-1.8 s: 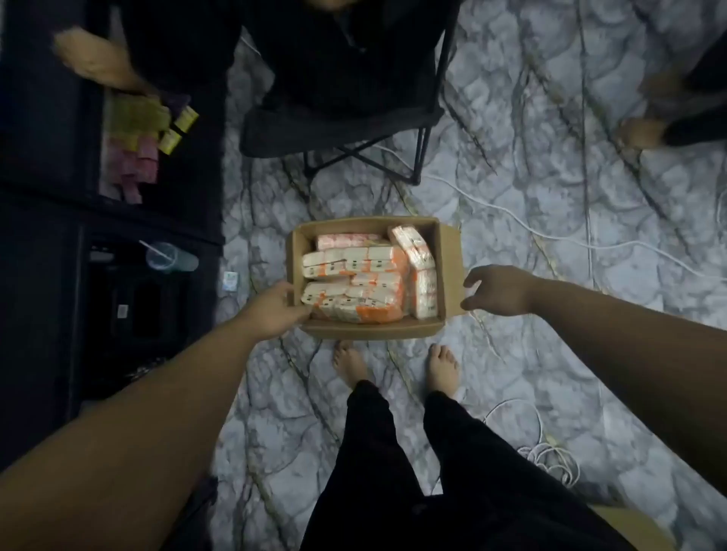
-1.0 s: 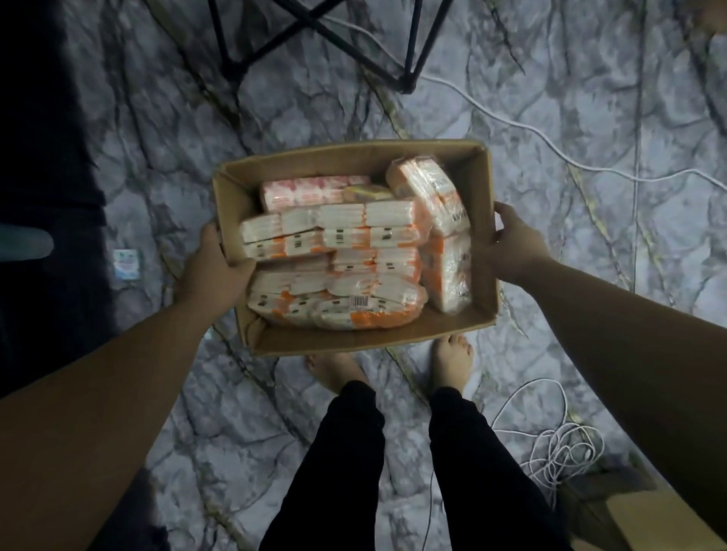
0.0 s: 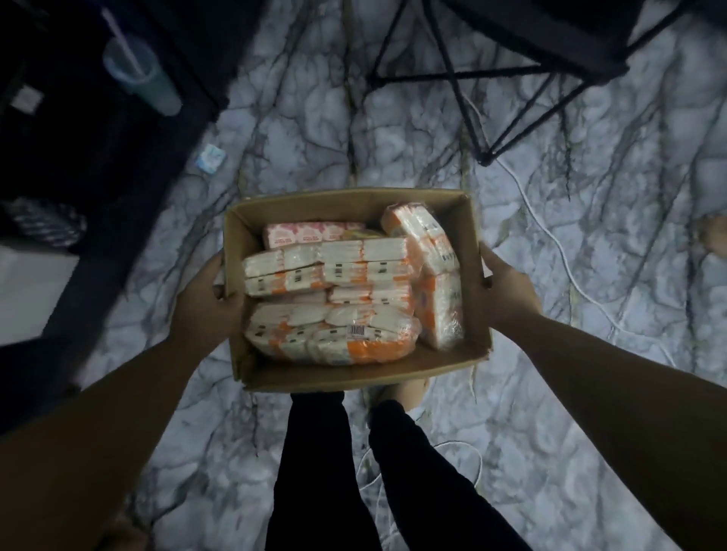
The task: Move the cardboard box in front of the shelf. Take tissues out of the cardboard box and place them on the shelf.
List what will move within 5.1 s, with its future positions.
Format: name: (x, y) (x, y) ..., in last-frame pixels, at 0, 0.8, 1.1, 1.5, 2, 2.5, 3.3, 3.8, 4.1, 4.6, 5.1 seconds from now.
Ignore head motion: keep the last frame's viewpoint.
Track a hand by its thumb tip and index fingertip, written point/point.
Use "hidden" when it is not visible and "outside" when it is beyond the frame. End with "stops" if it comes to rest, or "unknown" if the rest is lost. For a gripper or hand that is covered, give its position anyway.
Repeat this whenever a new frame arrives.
open cardboard box: (357, 289) (49, 406) (21, 407) (36, 392) (19, 412) (19, 412) (19, 412) (19, 412) (19, 412) hidden hidden
rumpled orange-and-white tissue pack: (332, 334) (332, 334) (332, 334) (332, 334) (332, 334) (128, 414) hidden hidden hidden hidden hidden
orange-and-white tissue pack: (332, 266) (332, 266) (332, 266) (332, 266) (332, 266) (124, 363) outside hidden hidden hidden hidden
left hand: (243, 289)/(231, 249) (5, 469)/outside outside (30, 456)/outside (57, 422)/(32, 422) (151, 420)/(126, 389) outside unknown
right hand: (477, 275)/(477, 238) (190, 277)/(176, 244) (139, 273)/(131, 247) (153, 273)/(143, 249) (82, 317)/(96, 278) (112, 357)/(67, 334) unknown

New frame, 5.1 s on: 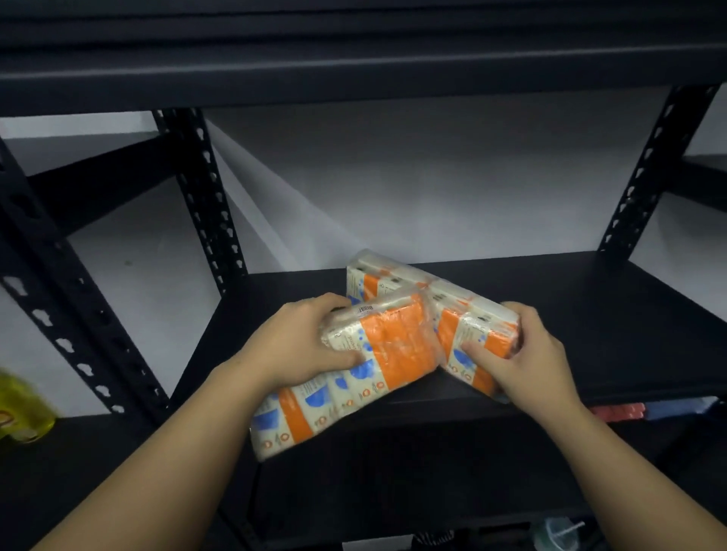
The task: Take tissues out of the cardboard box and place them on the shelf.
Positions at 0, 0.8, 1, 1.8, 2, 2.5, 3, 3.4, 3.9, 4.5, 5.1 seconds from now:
rumpled orange-and-white tissue pack: (344, 373) (332, 345) (332, 342) (334, 310) (329, 290) (336, 273) stops
orange-and-white tissue pack: (435, 318) (435, 308) (437, 306) (491, 296) (500, 298) (499, 301) (510, 311) (511, 315) (445, 334) (384, 344) (382, 345)
left hand: (360, 359)/(356, 302) (369, 352)/(356, 300) (368, 349)/(356, 299) (363, 320)/(358, 281) (354, 298)/(350, 263) (369, 282)/(353, 256) (429, 310)/(436, 258) (486, 333)/(484, 274) (427, 367)/(414, 313) (363, 380)/(349, 323) (355, 377)/(360, 314)
right hand: (466, 349)/(497, 307) (460, 346)/(493, 299) (466, 342)/(506, 296) (506, 333)/(505, 303) (512, 338)/(511, 307) (521, 338)/(515, 309) (560, 351)/(542, 323) (554, 351)/(540, 325) (481, 354)/(483, 336) (407, 376)/(389, 315) (410, 372)/(387, 322)

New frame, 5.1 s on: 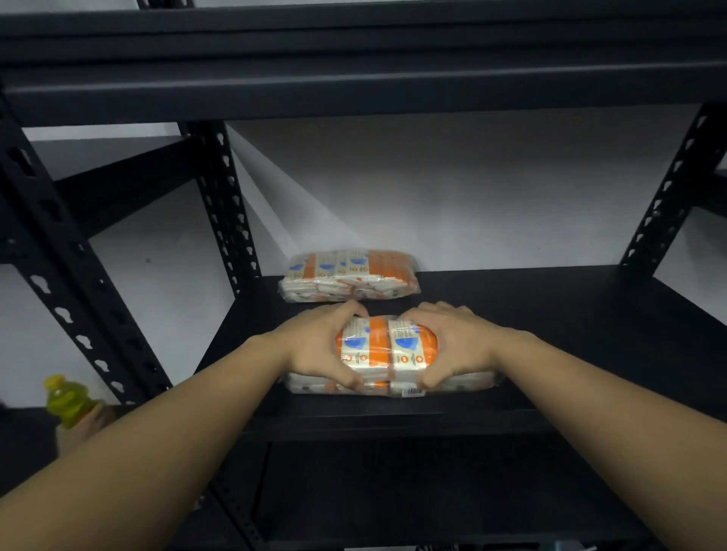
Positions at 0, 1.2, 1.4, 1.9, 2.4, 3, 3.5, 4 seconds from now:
orange-and-white tissue pack: (390, 354) (387, 359) (383, 356) (401, 350) (535, 326) (647, 302) (682, 300) (691, 295)
left hand: (362, 385)/(370, 322) (314, 383)/(308, 321) (307, 382)/(304, 342) (313, 375)/(317, 339) (442, 328)/(449, 305) (552, 275)/(556, 268) (594, 260)/(584, 259) (603, 256)/(586, 261)
right hand: (417, 383)/(396, 331) (447, 396)/(463, 331) (459, 394)/(468, 338) (485, 383)/(483, 332) (616, 370)/(622, 327) (707, 355)/outside (709, 348)/outside (716, 339)/outside

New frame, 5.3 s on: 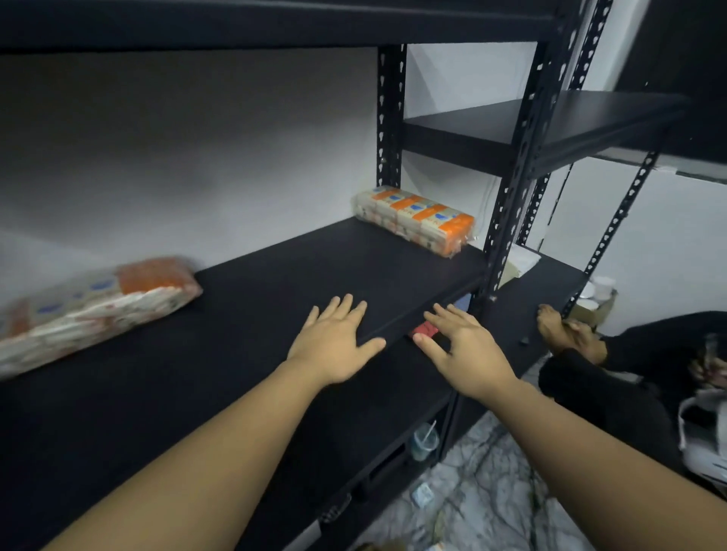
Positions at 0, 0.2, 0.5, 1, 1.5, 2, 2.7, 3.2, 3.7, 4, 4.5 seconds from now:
orange-and-white tissue pack: hidden hidden hidden hidden outside outside outside outside (156, 549) (102, 435) (116, 382)
orange-and-white tissue pack: hidden outside outside outside outside outside outside outside (481, 550) (401, 444) (304, 389)
left hand: (381, 333)/(362, 295) (379, 395)/(362, 337) (356, 510)/(344, 443) outside outside outside outside outside outside/(182, 456) (157, 451)/(133, 357) (178, 388)/(153, 317)
right hand: (417, 334)/(425, 308) (408, 379)/(419, 344) (394, 468)/(404, 423) outside outside outside outside/(377, 530) (417, 535)/(419, 454) (382, 408)/(393, 310) (341, 345)/(355, 254) (297, 330)/(310, 260)

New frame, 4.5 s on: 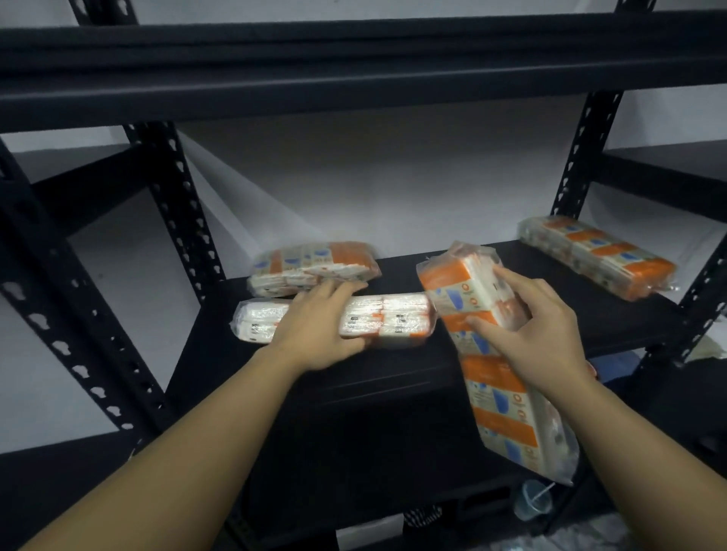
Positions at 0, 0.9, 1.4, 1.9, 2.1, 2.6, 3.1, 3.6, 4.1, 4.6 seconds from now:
orange-and-white tissue pack: (334, 319) (357, 313) (358, 312) (356, 314) (353, 316) (334, 321) (334, 325) (332, 323) (339, 323) (339, 323)
orange-and-white tissue pack: (496, 358) (519, 310) (486, 295) (504, 281) (504, 281) (482, 288) (451, 272) stops
left hand: (369, 338)/(364, 282) (400, 329)/(386, 292) (398, 331)/(385, 293) (387, 331)/(372, 290) (365, 333)/(348, 287) (347, 341)/(329, 294) (345, 350)/(324, 305) (307, 335)/(288, 294) (310, 346)/(294, 299) (314, 359)/(326, 290)
right hand: (474, 320)/(497, 267) (497, 257)/(510, 227) (444, 229)/(454, 207) (419, 312)/(414, 279) (416, 313)/(413, 281) (449, 289)/(456, 268) (420, 278)/(426, 257) (377, 338)/(366, 278) (387, 337)/(371, 290) (361, 352)/(338, 293)

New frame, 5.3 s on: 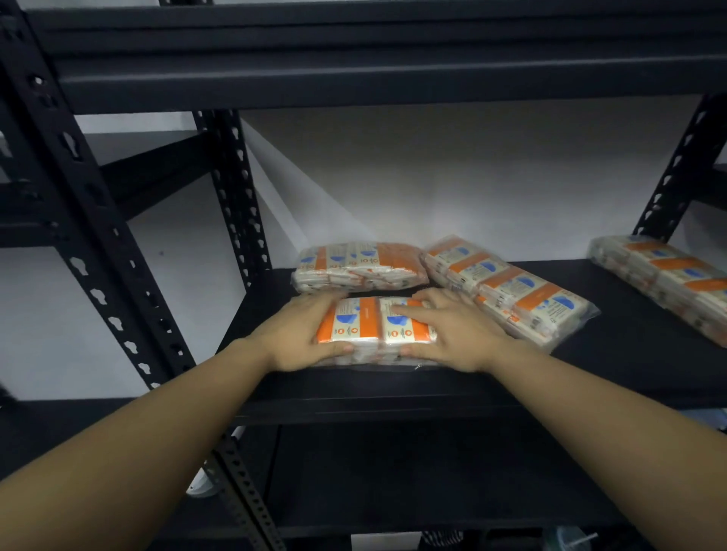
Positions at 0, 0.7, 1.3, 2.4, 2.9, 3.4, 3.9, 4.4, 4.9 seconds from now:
orange-and-white tissue pack: (377, 329) (379, 330) (382, 330) (665, 259) (710, 252) stops
left hand: (352, 344)/(351, 296) (310, 343)/(300, 307) (309, 353)/(302, 307) (563, 248)/(576, 220) (621, 221)/(637, 203) (622, 222)/(611, 216) (643, 243)/(629, 245) (659, 249)/(651, 251) (595, 265)/(585, 260)
right hand: (402, 348)/(396, 301) (437, 350)/(450, 305) (452, 353)/(454, 305) outside outside outside outside (725, 343)/outside (711, 350)/(718, 347)

